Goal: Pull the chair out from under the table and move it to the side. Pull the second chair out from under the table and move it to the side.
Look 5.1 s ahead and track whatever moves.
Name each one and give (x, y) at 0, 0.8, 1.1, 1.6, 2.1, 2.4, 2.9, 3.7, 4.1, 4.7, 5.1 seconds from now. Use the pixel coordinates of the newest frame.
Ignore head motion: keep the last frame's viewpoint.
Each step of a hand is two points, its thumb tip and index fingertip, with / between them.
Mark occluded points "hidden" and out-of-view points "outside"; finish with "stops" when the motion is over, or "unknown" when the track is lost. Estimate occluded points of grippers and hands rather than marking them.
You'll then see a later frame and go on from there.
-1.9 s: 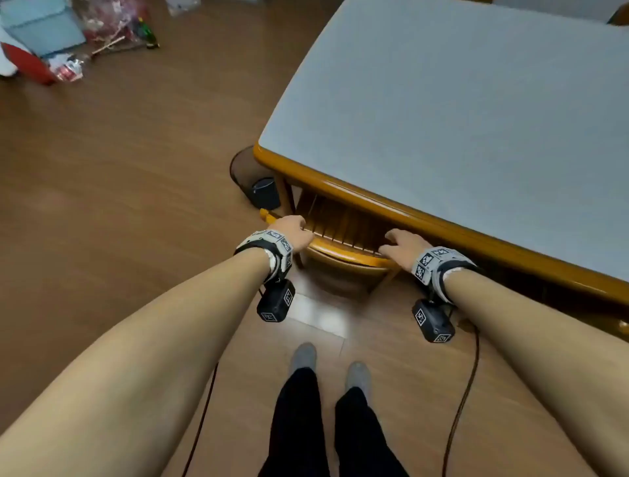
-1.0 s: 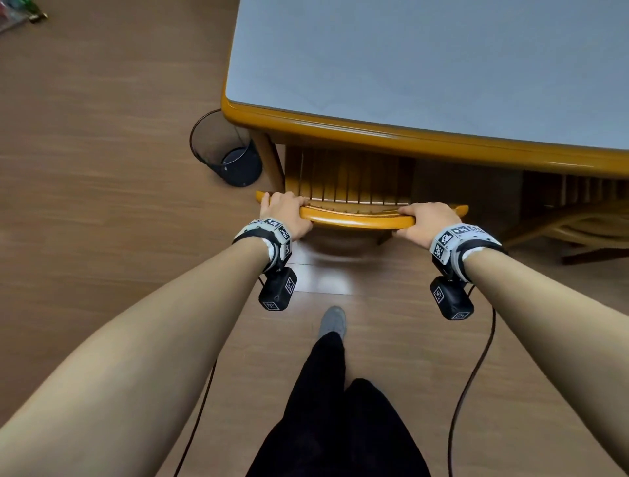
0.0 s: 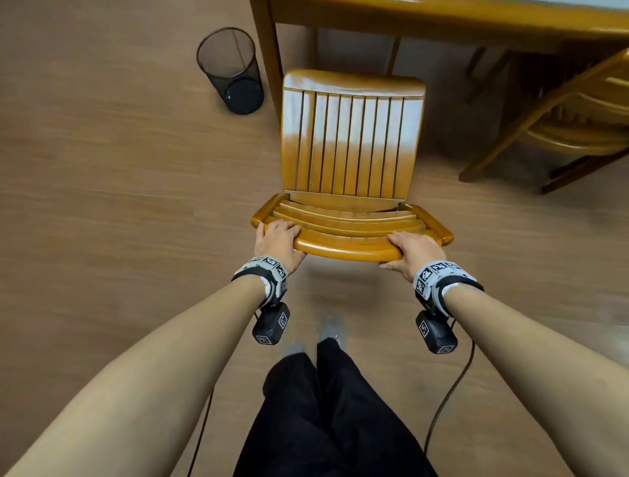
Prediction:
wooden slatted chair: (349, 187) (349, 284) (350, 299) (346, 287) (315, 275) stops
wooden slatted chair: (575, 118) (575, 118) (575, 118) (575, 118) (575, 118) (575, 118) (575, 118) (572, 127) (573, 128) (579, 171) (586, 203)
left hand: (306, 249)/(301, 226) (298, 414)/(294, 378) (300, 450)/(295, 413) (316, 433)/(309, 402) (378, 414)/(367, 374) (578, 350)/(548, 307) outside outside outside outside outside
right hand: (377, 266)/(388, 241) (375, 442)/(389, 406) (382, 475)/(396, 434) (407, 444)/(411, 421) (493, 421)/(493, 372) outside outside outside outside outside outside

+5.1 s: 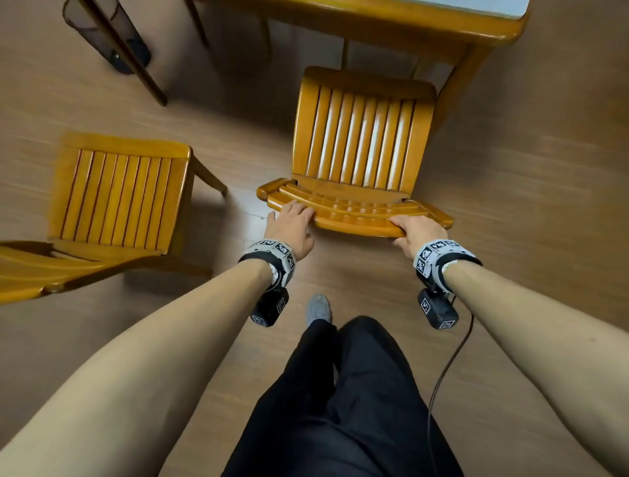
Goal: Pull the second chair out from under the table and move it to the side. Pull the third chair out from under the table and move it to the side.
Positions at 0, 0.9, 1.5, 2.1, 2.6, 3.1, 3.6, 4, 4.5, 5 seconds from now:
wooden slatted chair: (356, 177) (360, 298) (362, 314) (333, 278) stops
left hand: (309, 234)/(312, 208) (329, 461)/(330, 426) outside/(321, 444) (513, 410)/(486, 364) outside outside outside outside outside outside
right hand: (393, 240)/(391, 219) (433, 447)/(419, 417) outside/(423, 468) (620, 404)/(586, 366) outside outside outside outside outside outside

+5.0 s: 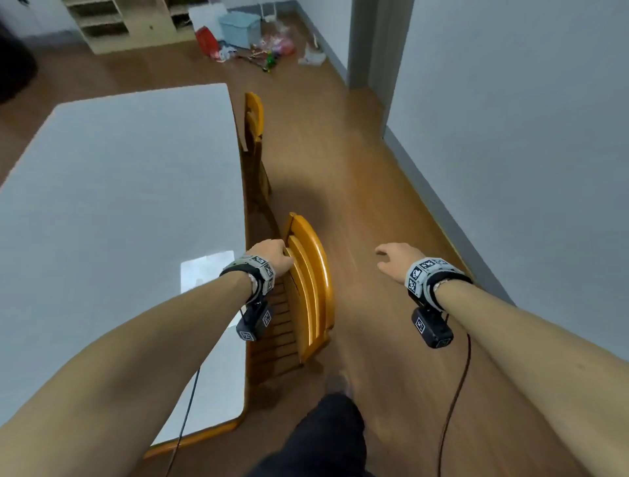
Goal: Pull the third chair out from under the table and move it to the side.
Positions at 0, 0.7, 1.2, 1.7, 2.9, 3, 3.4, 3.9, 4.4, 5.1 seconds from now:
wooden slatted chair: (295, 305) (295, 305) (278, 303) (278, 310) (355, 314) (364, 322) (388, 367) (391, 441) (384, 438) (356, 435)
left hand: (290, 258)/(285, 252) (264, 242)/(258, 247) (323, 291)/(309, 296) (332, 292)/(318, 296) (388, 386)/(377, 368) (390, 413)/(381, 392) outside/(365, 469) outside outside outside/(575, 464)
right hand: (383, 261)/(376, 249) (312, 214)/(301, 213) (316, 229)/(299, 237) (312, 241)/(302, 245) (452, 346)/(439, 336) (464, 380)/(453, 372) outside outside outside outside

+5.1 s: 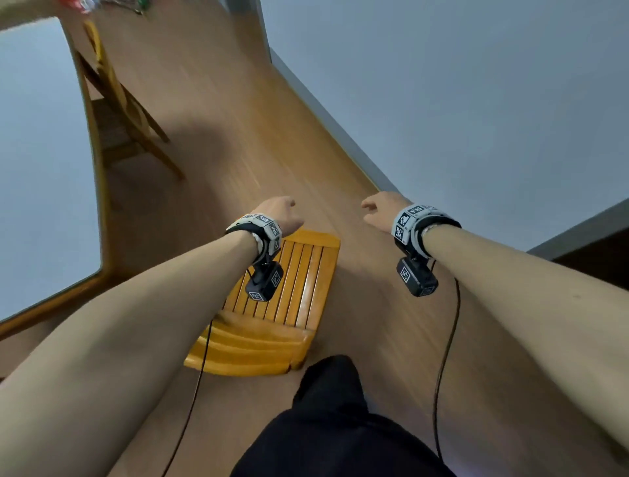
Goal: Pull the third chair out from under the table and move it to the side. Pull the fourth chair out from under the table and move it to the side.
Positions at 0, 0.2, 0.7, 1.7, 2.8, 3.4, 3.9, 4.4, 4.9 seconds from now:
wooden slatted chair: (120, 116) (120, 116) (120, 116) (120, 116) (120, 116) (124, 126) (132, 123) (154, 106) (167, 86)
left hand: (296, 217)/(293, 200) (304, 160)/(296, 147) (286, 44)/(276, 41) outside (100, 31)/(91, 41) (102, 45)/(101, 57) (121, 30)/(125, 37) (141, 7)/(144, 14) outside
right hand: (369, 215)/(361, 204) (374, 159)/(365, 150) (352, 40)/(344, 37) outside (92, 3)/(83, 10) (95, 28)/(96, 35) (106, 21)/(107, 28) (120, 8)/(121, 15) (101, 4)/(110, 10)

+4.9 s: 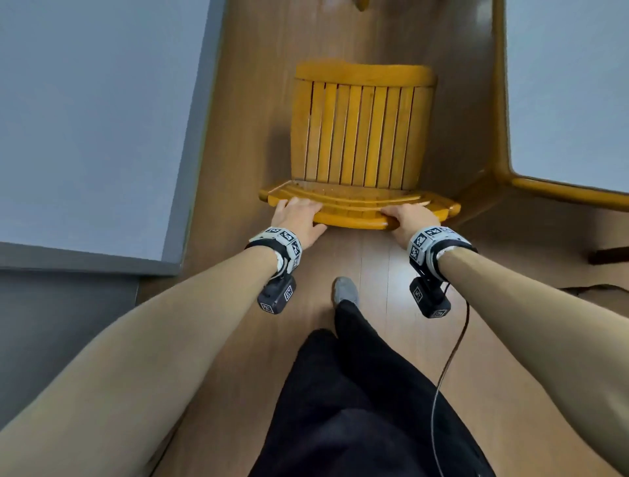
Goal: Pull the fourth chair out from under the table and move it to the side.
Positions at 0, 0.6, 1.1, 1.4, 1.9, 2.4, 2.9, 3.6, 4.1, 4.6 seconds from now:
wooden slatted chair: (356, 167) (359, 224) (365, 251) (362, 245) (355, 246) (345, 227) (323, 195) (284, 109) (257, 69) (228, 39)
left hand: (327, 222)/(322, 204) (374, 338)/(359, 314) (435, 362)/(410, 341) (424, 346)/(405, 327) (412, 322)/(397, 314) (382, 291)/(376, 280) (341, 231)/(338, 219) (279, 60)/(279, 55) outside outside
right hand: (394, 229)/(382, 213) (435, 323)/(419, 303) (485, 322)/(467, 309) (477, 299)/(466, 292) (458, 281)/(447, 272) (440, 246)/(427, 244) (403, 190)/(389, 187) (336, 14)/(325, 24) outside outside

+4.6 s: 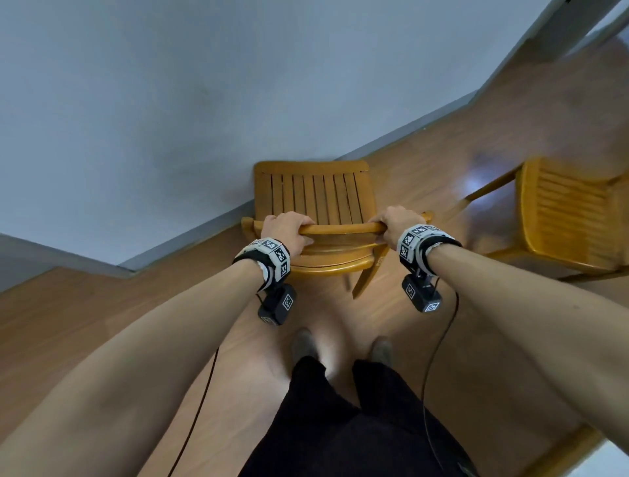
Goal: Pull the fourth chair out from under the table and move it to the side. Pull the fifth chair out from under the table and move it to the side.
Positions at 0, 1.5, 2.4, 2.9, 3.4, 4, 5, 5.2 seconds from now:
wooden slatted chair: (316, 221) (332, 206) stops
left hand: (315, 234)/(317, 227) (438, 203)/(420, 189) (585, 34)/(570, 31) outside outside outside outside outside
right hand: (383, 235)/(367, 228) (514, 198)/(497, 183) outside outside outside outside outside outside

